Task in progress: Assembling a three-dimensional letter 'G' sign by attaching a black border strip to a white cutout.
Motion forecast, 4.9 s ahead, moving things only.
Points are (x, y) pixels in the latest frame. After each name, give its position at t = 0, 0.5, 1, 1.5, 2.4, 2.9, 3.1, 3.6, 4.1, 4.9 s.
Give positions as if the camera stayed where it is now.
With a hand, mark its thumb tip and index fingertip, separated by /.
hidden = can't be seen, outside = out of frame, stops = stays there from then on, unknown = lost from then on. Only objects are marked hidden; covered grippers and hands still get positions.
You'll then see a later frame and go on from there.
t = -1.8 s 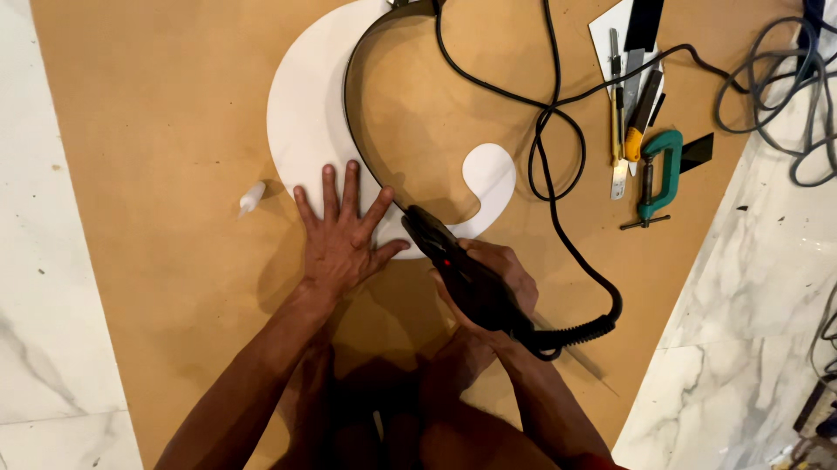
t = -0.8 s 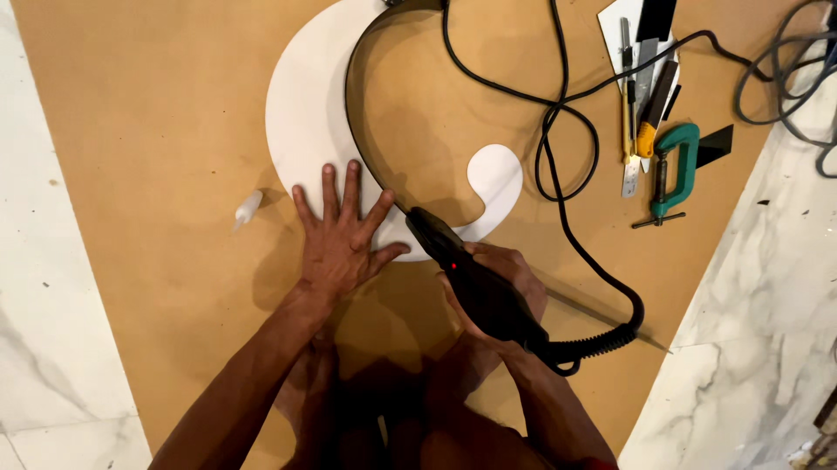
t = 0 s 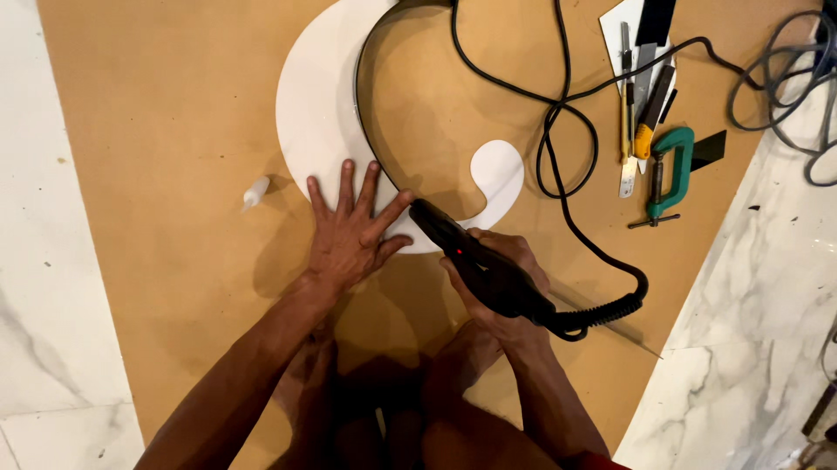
right hand: (447, 256)/(474, 243) (430, 262)/(453, 245) (432, 264)/(460, 247) (459, 264)/(466, 245) (458, 278)/(474, 240) (471, 289)/(478, 239) (472, 287)/(479, 238) (468, 280)/(479, 233) (464, 273)/(478, 228) (435, 278)/(474, 231)

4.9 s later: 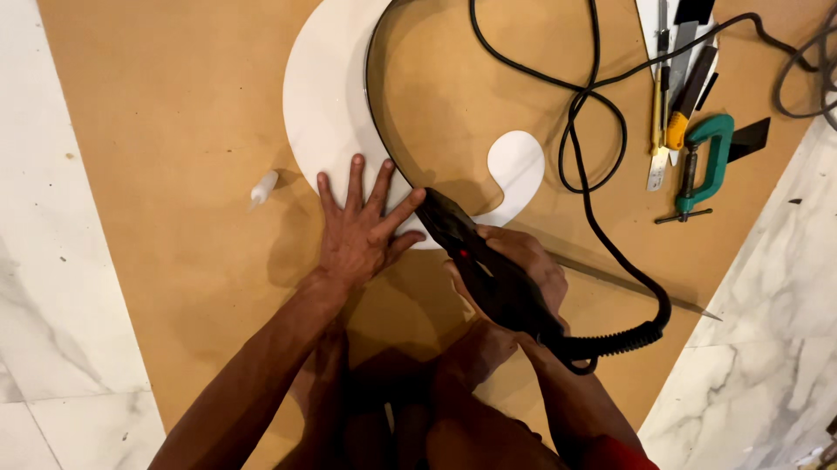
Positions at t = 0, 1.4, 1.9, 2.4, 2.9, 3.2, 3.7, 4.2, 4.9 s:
long black border strip: (412, 187) (413, 190) (417, 193) (403, 201) (399, 200) (408, 202) (420, 200) (415, 193) (407, 185)
left hand: (423, 236)/(428, 190) (452, 246)/(473, 218) (450, 247)/(467, 222) (406, 245)/(407, 201) (392, 253)/(393, 213) (399, 264)/(370, 191) (424, 250)/(368, 173) (428, 245)/(372, 169) (425, 245)/(413, 178)
right hand: (445, 279)/(487, 231) (453, 265)/(479, 256) (451, 258)/(473, 266) (439, 252)/(477, 289) (444, 270)/(480, 290) (457, 276)/(482, 272) (468, 292)/(476, 251) (472, 315)/(475, 246) (456, 295)/(472, 238)

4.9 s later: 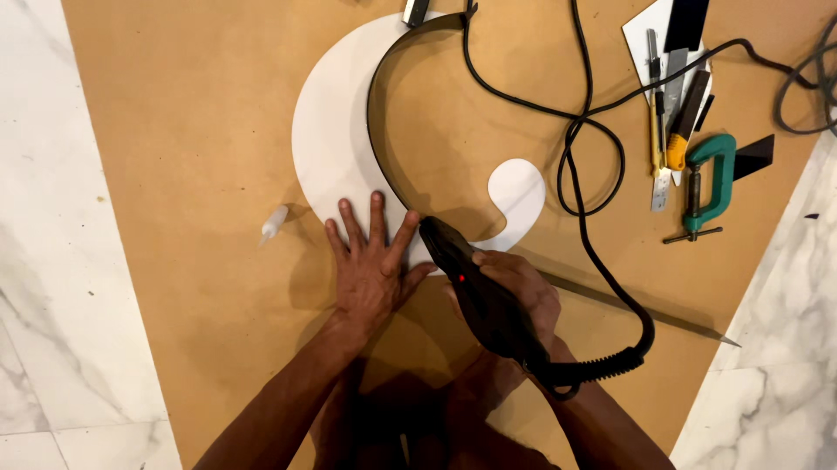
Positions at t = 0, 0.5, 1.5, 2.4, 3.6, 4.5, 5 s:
black hair straightener: (487, 300) (502, 312) (508, 307) (510, 307) (507, 301) (506, 302) (511, 310)
left hand: (431, 269)/(417, 206) (434, 269)/(417, 207) (421, 257)/(428, 229) (432, 224)/(422, 222) (431, 228)/(424, 223) stops
right hand: (459, 320)/(474, 263) (479, 284)/(498, 256) (477, 285)/(492, 255) (482, 288)/(493, 256) (474, 294)/(480, 257) (478, 301)/(479, 261) (490, 309)/(487, 268)

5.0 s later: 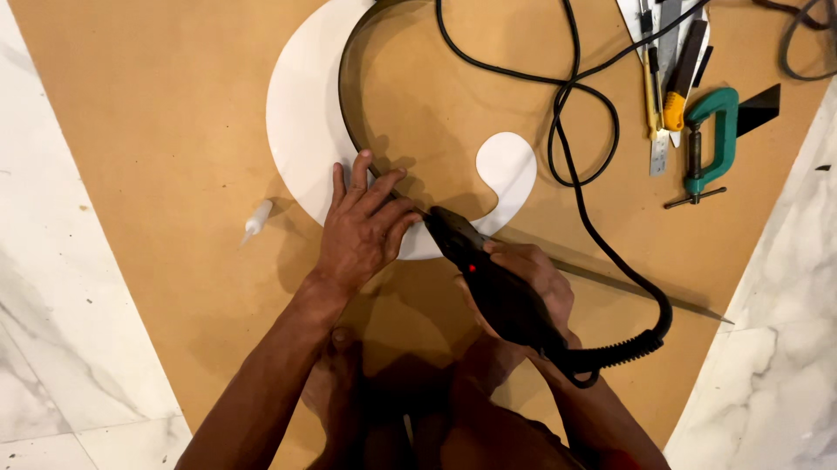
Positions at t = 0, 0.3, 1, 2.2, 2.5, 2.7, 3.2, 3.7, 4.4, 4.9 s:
black hair straightener: (500, 290) (503, 292) (518, 301) (532, 299) (527, 300) (528, 298) stops
long black border strip: (403, 198) (405, 200) (408, 203) (422, 209) (420, 209) (423, 209) stops
right hand: (477, 291)/(474, 249) (486, 296)/(481, 253) (517, 304)/(507, 262) (562, 288)/(531, 242) (528, 274)/(520, 230) (531, 279)/(521, 234) (540, 297)/(518, 244) (564, 316)/(521, 255) (497, 289)/(514, 238) (526, 299)/(511, 256)

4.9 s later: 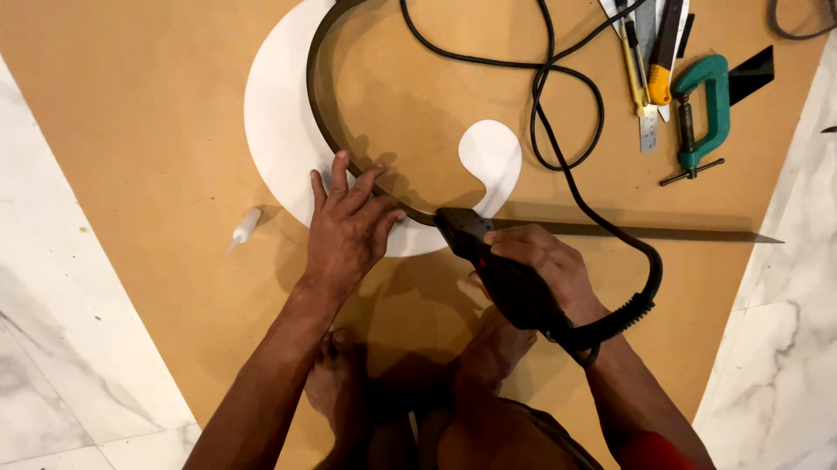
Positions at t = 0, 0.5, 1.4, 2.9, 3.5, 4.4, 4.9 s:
black hair straightener: (511, 279) (481, 282) (480, 276) (527, 83) (530, 89) stops
long black border strip: (405, 209) (399, 204) (391, 200) (412, 218) (414, 219) (413, 224) (402, 230)
left hand: (403, 208)/(395, 202) (404, 209)/(396, 204) (404, 210)/(394, 205) (398, 215)/(391, 209) (403, 213)/(396, 204) (395, 213)/(389, 203) (381, 213)/(375, 202)
right hand: (505, 287)/(490, 245) (464, 279)/(466, 245) (452, 280)/(458, 236) (495, 99)/(523, 29) (467, 230)/(463, 210) (465, 232)/(461, 228) (441, 239)/(435, 234)

